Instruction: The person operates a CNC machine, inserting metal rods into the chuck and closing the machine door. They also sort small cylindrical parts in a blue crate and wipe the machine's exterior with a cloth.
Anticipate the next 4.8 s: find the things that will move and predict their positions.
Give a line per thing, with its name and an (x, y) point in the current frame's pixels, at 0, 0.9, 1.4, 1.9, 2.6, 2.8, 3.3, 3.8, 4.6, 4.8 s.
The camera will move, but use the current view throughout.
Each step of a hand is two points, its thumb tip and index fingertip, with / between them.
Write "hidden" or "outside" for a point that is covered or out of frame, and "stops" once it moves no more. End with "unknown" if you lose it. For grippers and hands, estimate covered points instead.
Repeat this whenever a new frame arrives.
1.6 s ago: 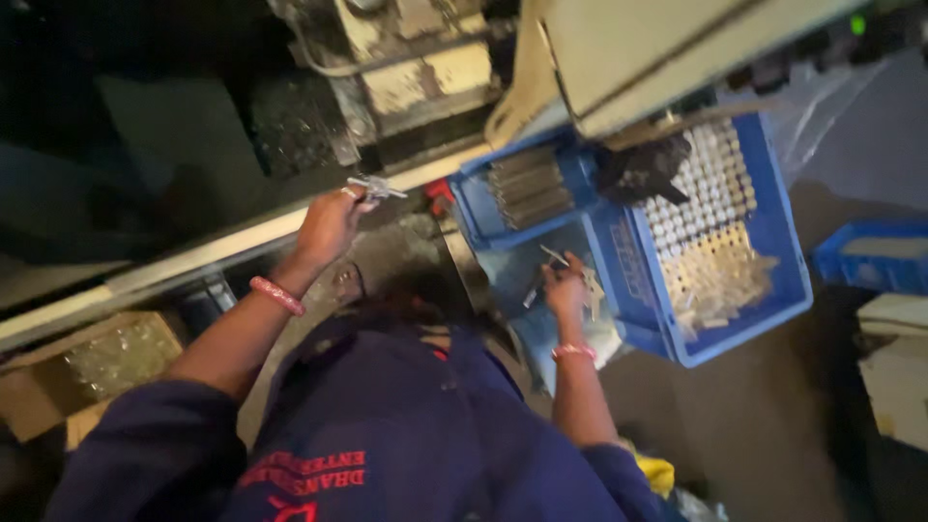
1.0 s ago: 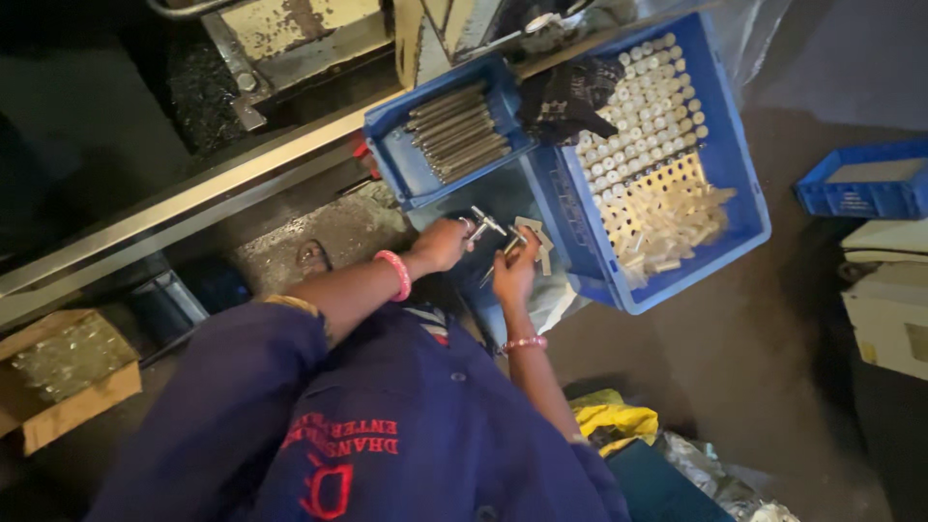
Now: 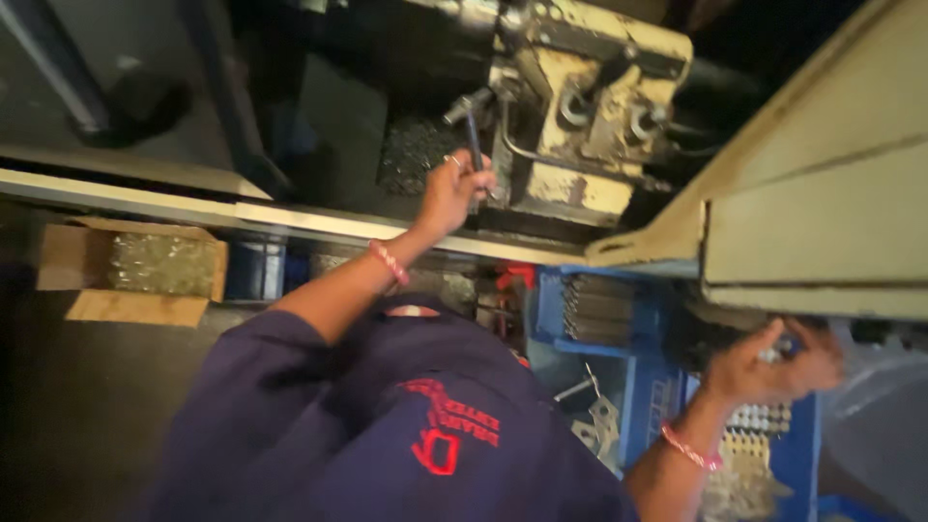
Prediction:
dark steel rod: (474, 145) (395, 19) (395, 15) (397, 6) (398, 4) outside outside outside hidden hidden
metal lathe dog clamp: (468, 106) outside outside outside outside outside outside outside hidden hidden
dark sliding machine door with handle: (130, 90) (130, 90) (130, 90) (130, 90) (130, 90) (130, 90) (130, 90) outside (269, 130) (360, 156)
left hand: (484, 175)/(485, 168) (427, 30)/(422, 23) (424, 20)/(424, 20) (416, 8)/outside (417, 5)/outside outside (89, 19)/outside (138, 60)/outside (386, 175)/(335, 118) (427, 228)/(398, 173)
right hand: (776, 319)/(793, 319) (770, 331)/(781, 344) (773, 347)/(780, 350) (792, 343)/(790, 347) (787, 357)/(789, 360) (788, 350)/(796, 356) (791, 323)/(792, 329) (731, 352)/(762, 335) (584, 405)/(595, 394) (575, 407)/(581, 402)

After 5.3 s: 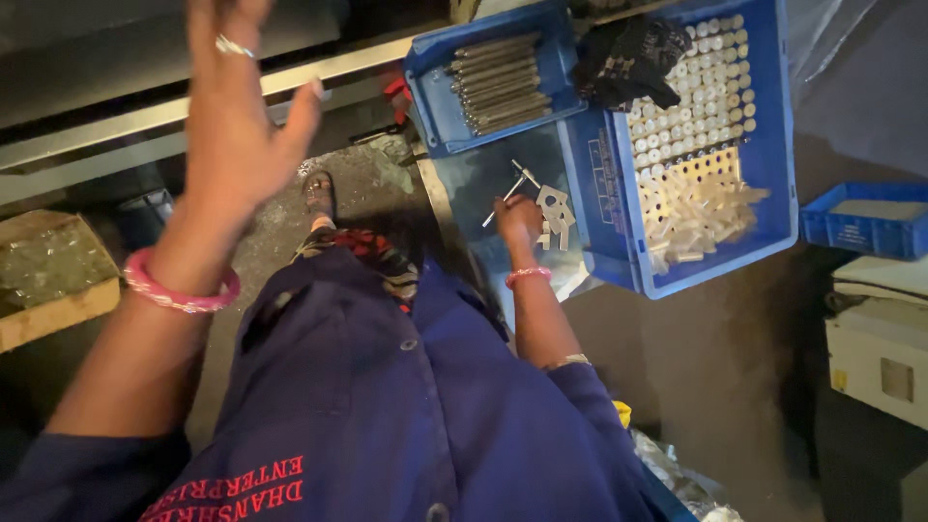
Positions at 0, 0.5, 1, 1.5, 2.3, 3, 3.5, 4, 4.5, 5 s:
shiny machined steel rod: (503, 200) (521, 210) (445, 222) (283, 189) (284, 200) (415, 206) (621, 206) (679, 204) (683, 198) hidden
dark sliding machine door with handle: (167, 46) (154, 3) stops
left hand: (308, 91)/(261, 2) (400, 191)/(409, 164) (422, 185)/(439, 179) (305, 217)/(303, 196) (255, 186)/(260, 168) (396, 218)/(397, 191) (427, 181)/(421, 168) (442, 182)/(435, 177) (466, 188)/(465, 178) (444, 189)/(441, 177)
right hand: (497, 197)/(509, 203) (528, 219)/(527, 222) (465, 235)/(470, 231) (337, 220)/(355, 194) (398, 226)/(405, 221) (431, 207)/(430, 203) (635, 242)/(632, 238) (675, 217)/(678, 218) (675, 212)/(681, 215) (660, 184)/(667, 188)

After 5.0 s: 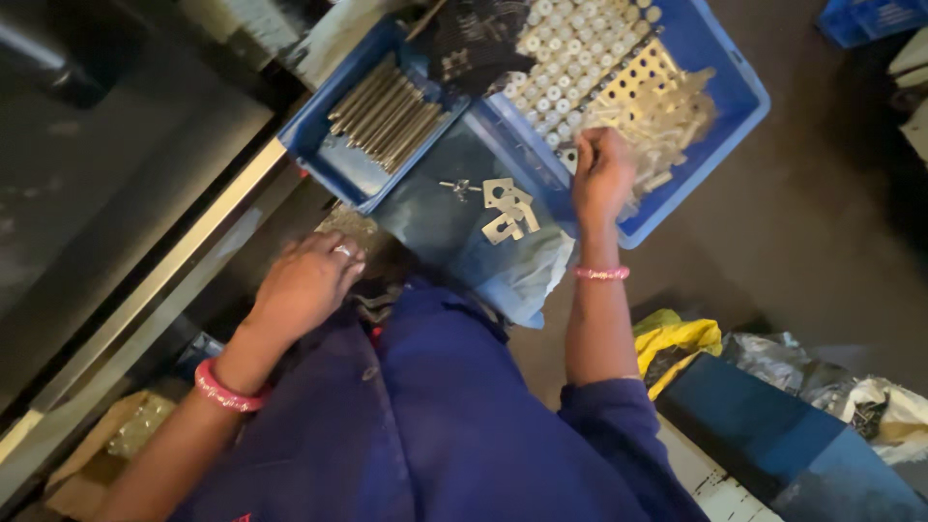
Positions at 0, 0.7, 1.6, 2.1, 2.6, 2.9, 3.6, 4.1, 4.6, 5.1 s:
dark steel rod: hidden hidden (409, 83) (315, 237) (297, 297) (301, 307) (297, 310) (511, 211) (479, 196) (480, 193)
left hand: (360, 268)/(355, 257) (239, 293)/(232, 281) (150, 327)/(140, 318) (232, 305)/(200, 262) (290, 331)/(237, 297) (293, 348)/(238, 308) (283, 358)/(244, 330) (151, 315)/(63, 311) (149, 280)/(117, 289) (116, 305)/(91, 315)
right hand: (581, 138)/(590, 139) (377, 158)/(386, 131) (412, 94)/(421, 84) (385, 213)/(375, 217) (393, 257)/(382, 262) (395, 261)/(385, 270) (387, 252)/(376, 262) (551, 203)/(545, 208) (489, 180)/(492, 181) (494, 195)/(500, 192)

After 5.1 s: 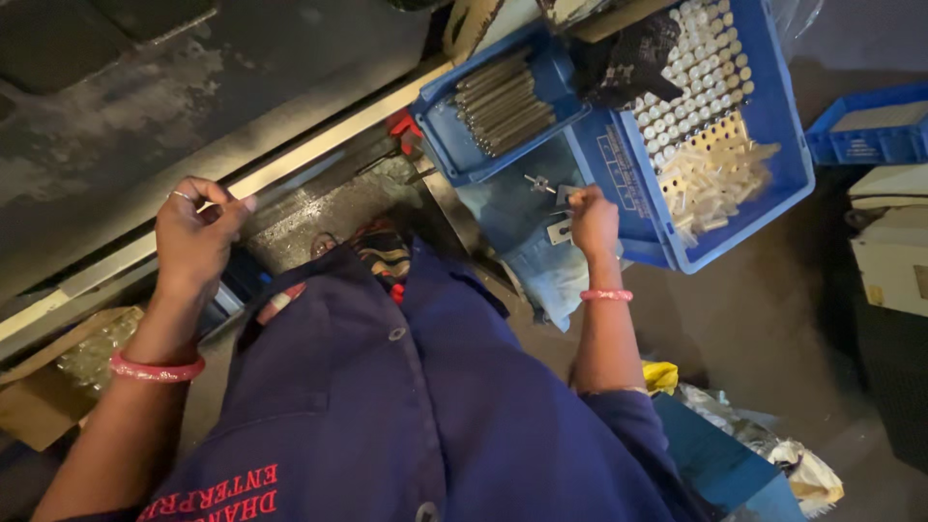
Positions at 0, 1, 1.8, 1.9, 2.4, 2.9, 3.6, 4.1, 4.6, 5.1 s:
dark steel rod: (570, 194) (560, 193) (537, 211) (532, 211) (538, 221) stops
left hand: (248, 200)/(223, 203) (262, 199)/(239, 200) (303, 194)/(286, 190) (305, 198)/(289, 193) (294, 212)/(283, 206) (174, 288)/(171, 293) (207, 289)/(197, 275) (233, 270)/(225, 254) (282, 231)/(279, 217) (317, 265)/(314, 250)
right hand: (576, 200)/(581, 199) (566, 177)/(563, 174) (521, 208)/(543, 196) (519, 205)/(539, 193) (495, 214)/(495, 212) (473, 207)/(475, 206) (460, 208)/(461, 205) (750, 180)/(765, 163) (656, 219)/(675, 204) (683, 133)/(704, 111)

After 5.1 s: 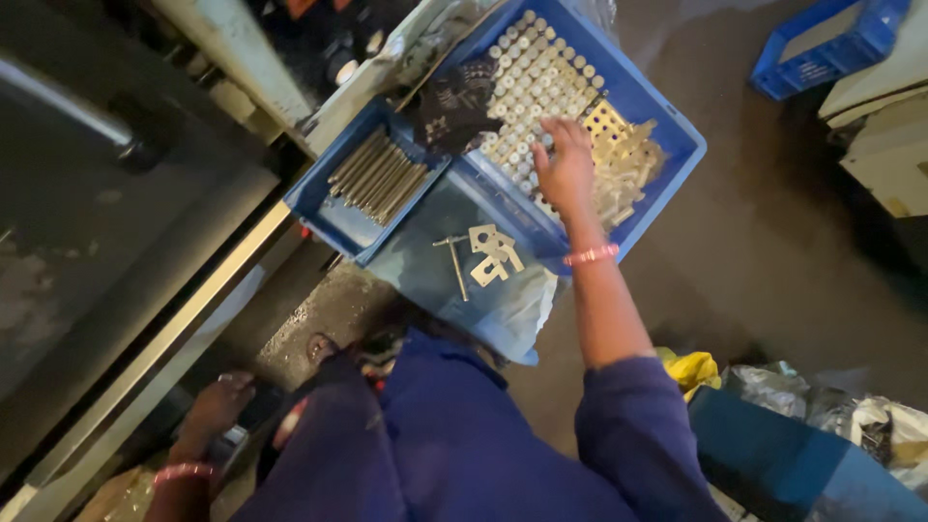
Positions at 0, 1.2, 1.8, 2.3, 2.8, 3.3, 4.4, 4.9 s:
translucent plastic cap: hidden (571, 160) (604, 158) (619, 163) (618, 157) (617, 87) (621, 96) (607, 98)
translucent plastic cap: hidden hidden (589, 149) (600, 108) hidden hidden hidden hidden
left hand: (260, 383)/(257, 369) (354, 313)/(364, 296) (577, 158)/(581, 159) (600, 108)/(598, 100) (612, 91)/(603, 82) (600, 64)/(603, 67) (594, 92)/(601, 92) unknown
right hand: (537, 150)/(546, 126) (579, 171)/(580, 163) (606, 174)/(611, 163) (612, 171)/(631, 164) (609, 165)/(625, 161) (620, 100)/(631, 98) (621, 110)/(633, 101) (605, 109)/(616, 102)

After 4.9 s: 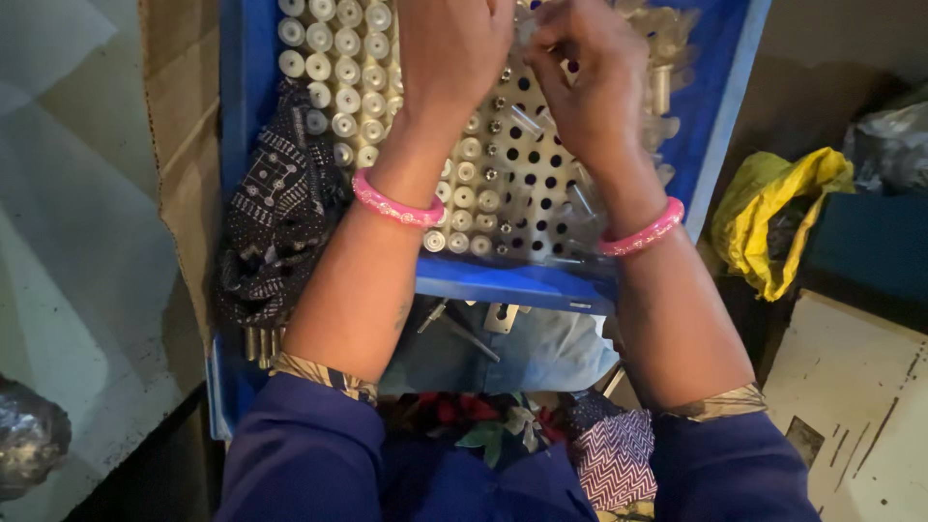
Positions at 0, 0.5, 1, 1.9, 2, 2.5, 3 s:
translucent plastic cap: hidden hidden hidden (531, 66) (525, 67) (506, 91) (499, 101)
translucent plastic cap: hidden hidden hidden hidden (507, 76) (508, 52) (507, 70)
right hand: (534, 51)/(548, 36) (555, 102)/(576, 70) (556, 112)/(570, 98) (548, 78)/(559, 65) (542, 84)/(554, 72) (521, 111)/(537, 99) (556, 72)/(564, 55)

